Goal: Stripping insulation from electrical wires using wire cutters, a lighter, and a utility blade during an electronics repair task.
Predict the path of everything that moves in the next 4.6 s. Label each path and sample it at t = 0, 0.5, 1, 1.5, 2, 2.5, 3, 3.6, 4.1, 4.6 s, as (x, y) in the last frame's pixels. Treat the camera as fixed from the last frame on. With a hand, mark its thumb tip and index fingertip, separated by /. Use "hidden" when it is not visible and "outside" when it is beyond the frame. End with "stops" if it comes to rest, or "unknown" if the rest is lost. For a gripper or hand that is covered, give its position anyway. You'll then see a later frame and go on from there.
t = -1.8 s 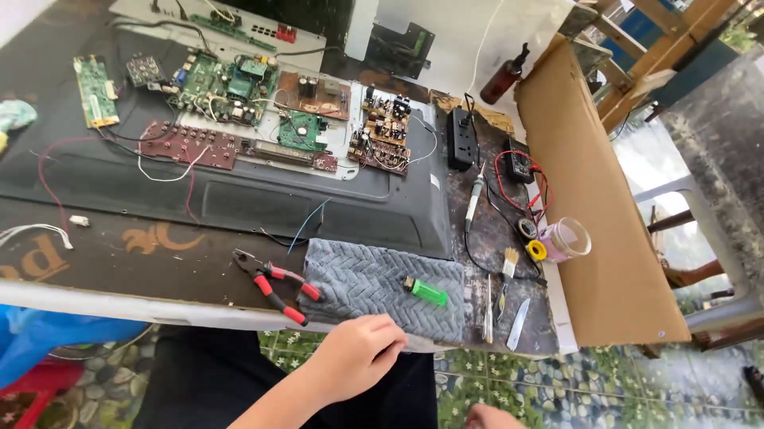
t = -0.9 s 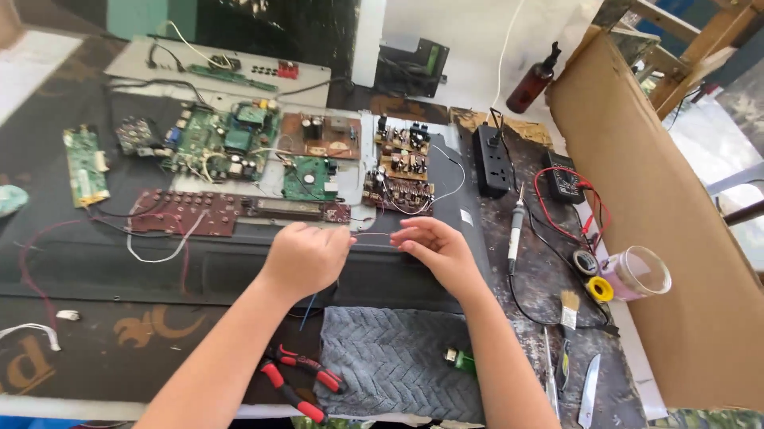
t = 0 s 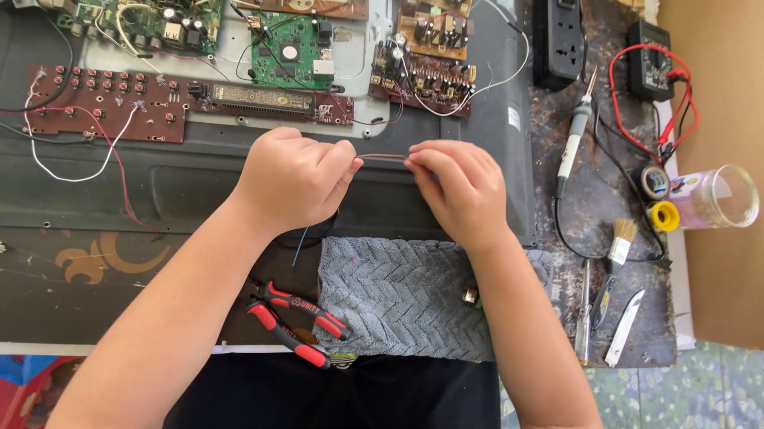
left hand: (354, 159)/(334, 169) (352, 154)/(333, 166) (348, 160)/(341, 174) (380, 169)/(383, 150) (374, 150)/(368, 158) (361, 149)/(348, 179) (357, 147)/(358, 170) (359, 142)/(359, 154) (364, 144)/(358, 166) (376, 150)/(367, 168)
right hand: (413, 158)/(410, 155) (409, 152)/(424, 136) (417, 155)/(416, 164) (411, 162)/(411, 176) (391, 165)/(394, 160) (391, 165)/(391, 174) (401, 168)/(400, 179) (387, 163)/(393, 164) (404, 157)/(400, 167) (404, 168)/(408, 184)

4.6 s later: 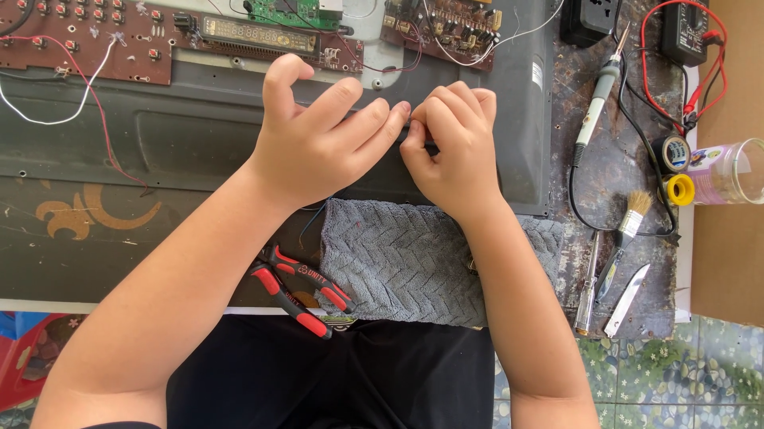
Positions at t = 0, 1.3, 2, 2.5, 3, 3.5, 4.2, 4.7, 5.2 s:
thin pinkish-brown wire: hidden hidden (368, 72) (386, 82) (391, 84) (374, 94) (351, 108) (331, 95) (310, 80)
left hand: (395, 95)/(382, 116) (397, 100)/(393, 111) (338, 64)/(336, 70) (340, 61)/(326, 59) (336, 54)/(324, 48) (399, 102)/(406, 101) (396, 100)/(395, 119) (387, 91)/(387, 102) (390, 92)/(385, 113)
right hand: (421, 120)/(425, 137) (421, 121)/(423, 136) (406, 116)/(420, 89) (415, 104)/(417, 98) (444, 105)/(432, 110) (419, 111)/(413, 119) (424, 131)/(421, 147) (400, 126)/(410, 115) (414, 119)/(414, 128)

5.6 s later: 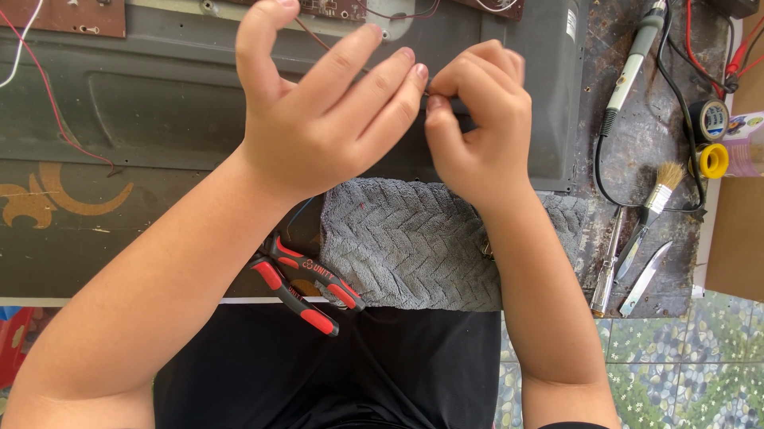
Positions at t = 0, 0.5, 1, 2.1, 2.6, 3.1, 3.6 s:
thin pinkish-brown wire: (320, 42) hidden hidden hidden (280, 74) (293, 67) (362, 65)
left hand: (415, 57)/(399, 80) (410, 44)/(401, 66) (408, 48)/(408, 61) (410, 49)/(409, 62) (410, 47)/(410, 63) (421, 53)/(408, 75) (401, 56)/(388, 96)
right hand: (438, 96)/(442, 113) (475, 73)/(472, 64) (449, 73)/(436, 77) (427, 78)/(438, 77) (435, 91)/(435, 75) (441, 87)/(441, 108) (434, 92)/(443, 125)

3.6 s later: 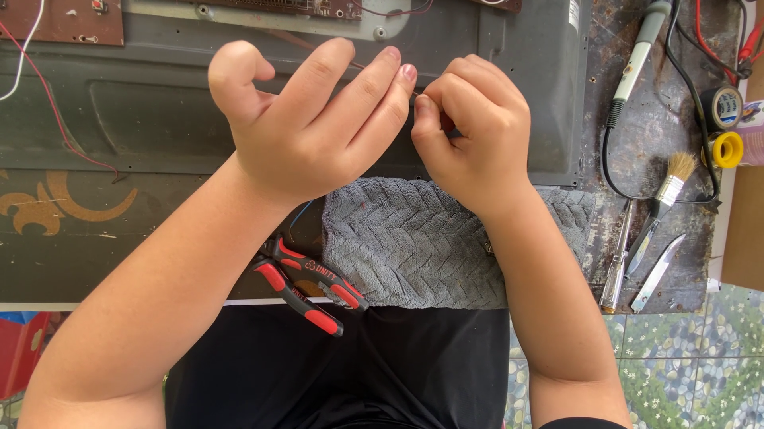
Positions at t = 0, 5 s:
thin pinkish-brown wire: (356, 66) (401, 79)
left hand: (393, 55)/(383, 96) (67, 153)/(164, 114)
right hand: (431, 91)/(441, 123) (329, 305)/(353, 317)

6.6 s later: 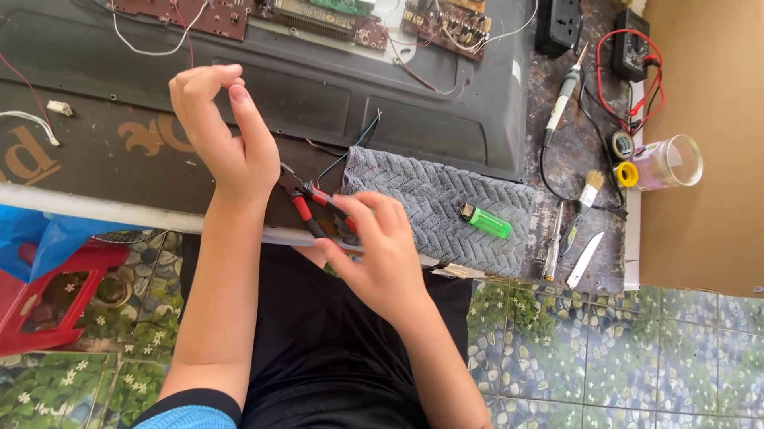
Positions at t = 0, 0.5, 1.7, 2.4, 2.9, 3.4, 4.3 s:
short blue wire: (351, 149) (351, 149) (380, 138) (400, 167) (408, 149) (433, 219) (442, 277)
green lighter: (486, 220) (486, 220) (486, 220) (486, 220) (486, 220) (493, 226) (457, 284)
red and black pliers: (313, 205) (287, 198) (296, 191) stops
left hand: (230, 90)/(239, 76) (213, 93)/(226, 79) (206, 102)/(241, 90) (233, 109)/(263, 107) (406, 178)/(414, 218) (432, 228)/(438, 262) (421, 296)/(371, 322)
right hand: (323, 240)/(336, 202) (281, 217)/(307, 185) (333, 154)/(336, 167) (440, 148)/(448, 125) (446, 242)/(431, 232) (485, 225)/(491, 218) (470, 284)/(437, 300)

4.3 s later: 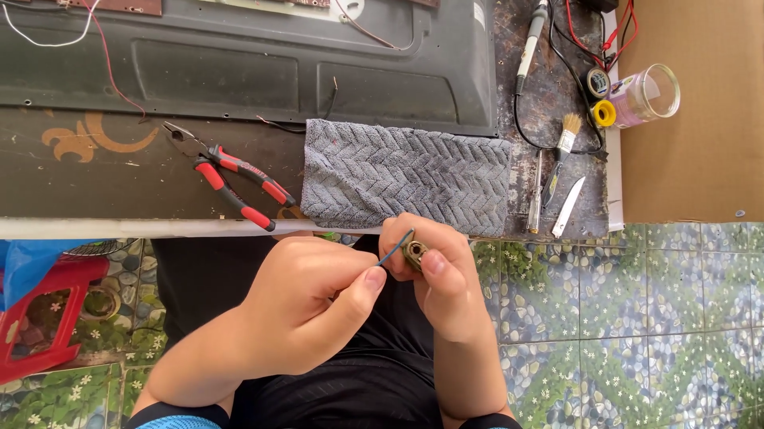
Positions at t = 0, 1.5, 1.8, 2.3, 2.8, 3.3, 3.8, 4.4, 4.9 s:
short blue wire: (395, 248) (387, 248) (386, 247) (383, 248) (387, 255) (385, 263) (390, 263) stops
left hand: (376, 272)/(328, 306) (371, 270)/(320, 302) (369, 270)/(317, 302) (366, 271)/(314, 304) (369, 277)/(316, 308) (365, 281)/(304, 305) (369, 281)/(308, 305) stops
right hand: (423, 252)/(400, 271) (399, 251)/(419, 231) (395, 258)/(418, 233) (391, 264)/(417, 234) (410, 244)/(395, 254) (414, 268)/(406, 241) (411, 277)/(405, 244) (421, 257)/(407, 242) (406, 270)/(412, 232)

